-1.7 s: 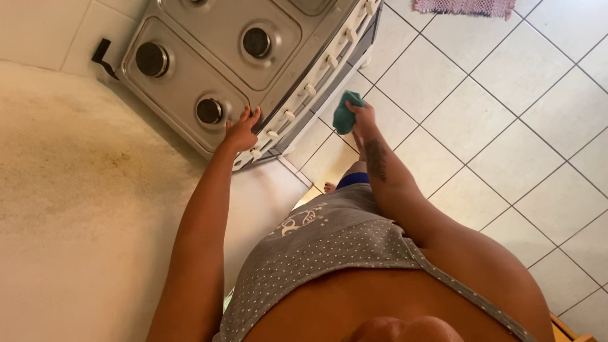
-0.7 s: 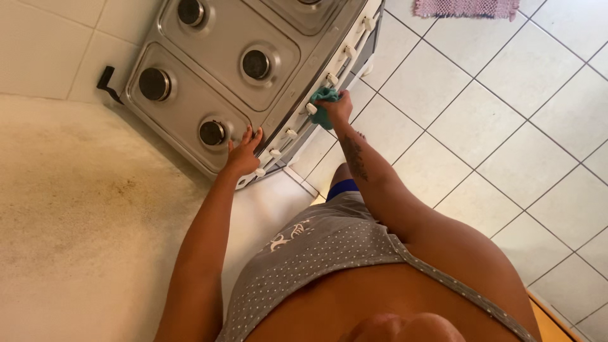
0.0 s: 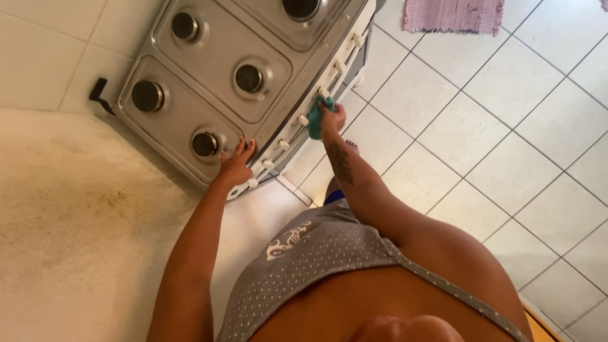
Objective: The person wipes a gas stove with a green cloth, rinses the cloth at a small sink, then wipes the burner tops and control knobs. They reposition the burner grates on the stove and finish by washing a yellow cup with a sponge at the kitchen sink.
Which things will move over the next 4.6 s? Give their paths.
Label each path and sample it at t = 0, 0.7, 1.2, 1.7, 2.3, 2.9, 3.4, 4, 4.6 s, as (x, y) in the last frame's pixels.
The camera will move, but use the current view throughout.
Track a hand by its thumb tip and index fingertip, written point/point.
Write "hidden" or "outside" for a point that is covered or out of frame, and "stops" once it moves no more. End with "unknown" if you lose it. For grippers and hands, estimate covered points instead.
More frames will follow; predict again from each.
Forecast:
green cloth: (318, 117) (309, 123) (301, 137) (293, 137) (234, 153) (224, 174) (275, 99) outside outside
left hand: (247, 172)/(253, 138) (245, 172)/(252, 138) (243, 173)/(252, 138) (212, 137)/(206, 118) (199, 157)/(190, 147) (175, 183)/(162, 173) (254, 139)/(246, 123) outside outside
right hand: (320, 103)/(329, 104) (310, 111)/(316, 108) (297, 127)/(302, 125) (286, 137)/(293, 131) (240, 172)/(226, 161) (241, 181)/(217, 181) (293, 114)/(272, 102) outside outside

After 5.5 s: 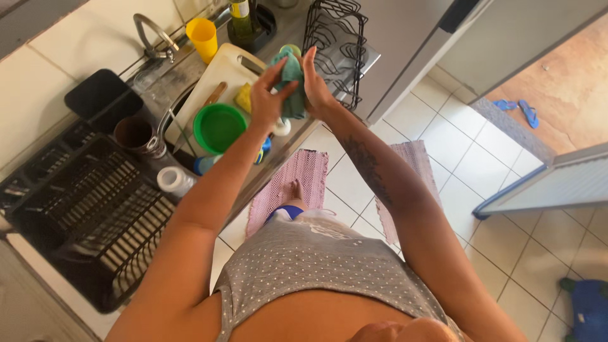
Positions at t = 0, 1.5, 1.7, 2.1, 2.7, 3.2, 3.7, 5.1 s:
green cloth: (290, 84) (291, 36) (291, 36) (291, 36) (291, 36) hidden hidden hidden
black wire burner grate: (336, 52) (338, 62) (351, 52) (350, 13) (203, 196) outside outside (8, 321)
black wire burner grate: (336, 52) (338, 61) (351, 52) (352, 12) (206, 199) outside outside outside
black wire burner grate: (336, 52) (337, 63) (349, 54) (348, 15) (200, 194) outside outside (21, 307)
left hand: (295, 86)/(282, 60) (334, 37)/(318, 32) (354, 37)/(331, 32) (369, 54)/(330, 37) (244, 262)/(192, 278) outside outside outside
right hand: (314, 51)/(283, 54) (353, 49)/(361, 39) (368, 42)/(377, 31) (372, 10)/outside (205, 177)/(197, 146) outside outside outside

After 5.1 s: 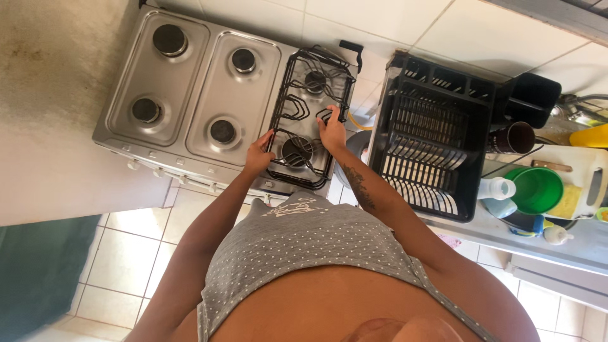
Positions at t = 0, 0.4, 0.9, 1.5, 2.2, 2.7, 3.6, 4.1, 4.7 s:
black wire burner grate: (310, 117) (309, 116) (307, 110) (233, 94) stops
black wire burner grate: (310, 115) (309, 115) (306, 109) (228, 92) (229, 96) (229, 94) (225, 87) (146, 70) (148, 75)
left hand: (273, 156)/(272, 131) (271, 156)/(272, 129) (268, 154)/(268, 126) (191, 134)/(188, 104) (190, 134)/(190, 105) (191, 131)/(191, 103) (190, 131)/(189, 100) (113, 107)/(109, 82) (110, 110)/(110, 89)
right hand: (318, 119)/(330, 107) (319, 119)/(328, 103) (316, 114)/(325, 97) (240, 94)/(243, 76) (236, 100)/(240, 84) (236, 97)/(242, 81) (242, 103)/(244, 100) (164, 80)/(168, 79) (156, 84)/(161, 83)

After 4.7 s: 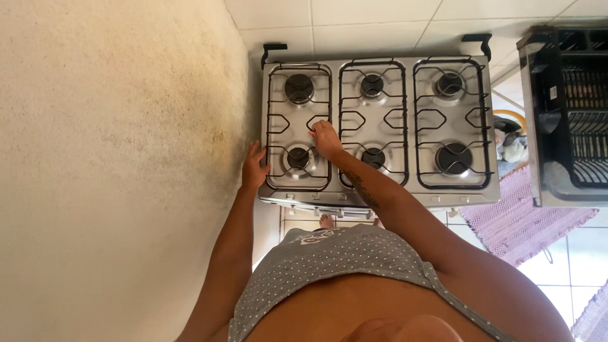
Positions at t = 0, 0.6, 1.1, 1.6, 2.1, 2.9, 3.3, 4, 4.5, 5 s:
left hand: (270, 167)/(267, 148) (273, 159)/(269, 143) (263, 166)/(265, 138) (493, 142)/(517, 117) outside outside outside outside outside outside
right hand: (310, 132)/(314, 130) (311, 128)/(314, 126) (372, 120)/(386, 103) outside outside outside outside outside outside outside

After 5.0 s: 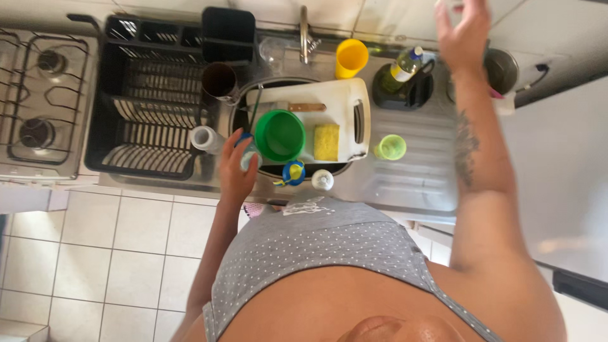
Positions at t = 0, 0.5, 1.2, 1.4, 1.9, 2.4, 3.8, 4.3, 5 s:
yellow and green sponge: (326, 142) (333, 141) (337, 137) (335, 127) (341, 120) (350, 129) (359, 122) (296, 131) (278, 129)
yellow dish soap bottle: (402, 70) (402, 70) (412, 65) (400, 72) (395, 76) (408, 86) (411, 98) (408, 60) (400, 69)
left hand: (257, 156)/(252, 140) (341, 143)/(327, 116) (342, 136)/(325, 119) (317, 116)/(330, 113) (320, 103)/(348, 103) (332, 109)/(358, 114) (346, 102)/(374, 106) (274, 117)/(303, 113) (256, 118)/(285, 113)
right hand: (440, 19)/(457, 1) (384, 71)/(433, 44) (396, 68)/(421, 55) (393, 84)/(406, 57) (381, 95)/(366, 86) (393, 100)/(384, 88) (396, 111)/(409, 93) (392, 61)/(418, 47) (383, 74)/(419, 49)

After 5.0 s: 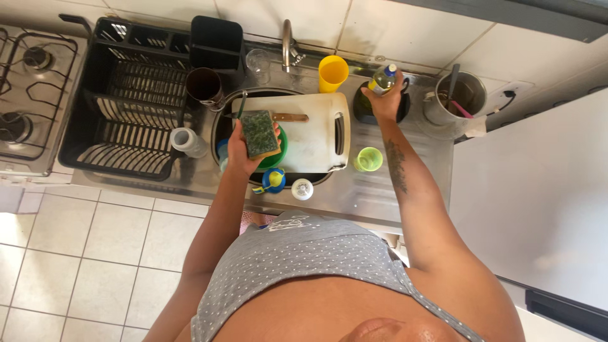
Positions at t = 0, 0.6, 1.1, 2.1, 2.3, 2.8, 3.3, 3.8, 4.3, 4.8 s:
yellow and green sponge: (259, 134) (260, 116) (268, 104) (283, 87) (289, 95) (286, 92) (288, 93) (294, 117) (301, 108) (324, 101)
clear drinking glass: (257, 64) (257, 64) (257, 64) (257, 64) (257, 64) (259, 65) (274, 85) (291, 116) (290, 115) (299, 108)
left hand: (237, 121)/(267, 119) (240, 107)/(257, 105) (250, 91)/(268, 93) (296, 95)/(272, 71) (296, 102)/(285, 80) (265, 79)/(266, 79) (278, 78)/(281, 81) (296, 79)/(291, 98) (306, 98)/(303, 102) (307, 109)/(288, 90)
right hand: (363, 89)/(396, 69) (307, 64)/(296, 70) (303, 49)/(295, 46) (293, 81)/(277, 75) (291, 82)/(282, 77) (292, 77)/(283, 83) (281, 104)/(295, 73) (283, 109)/(283, 108) (284, 120)/(288, 117) (310, 98)/(317, 100)

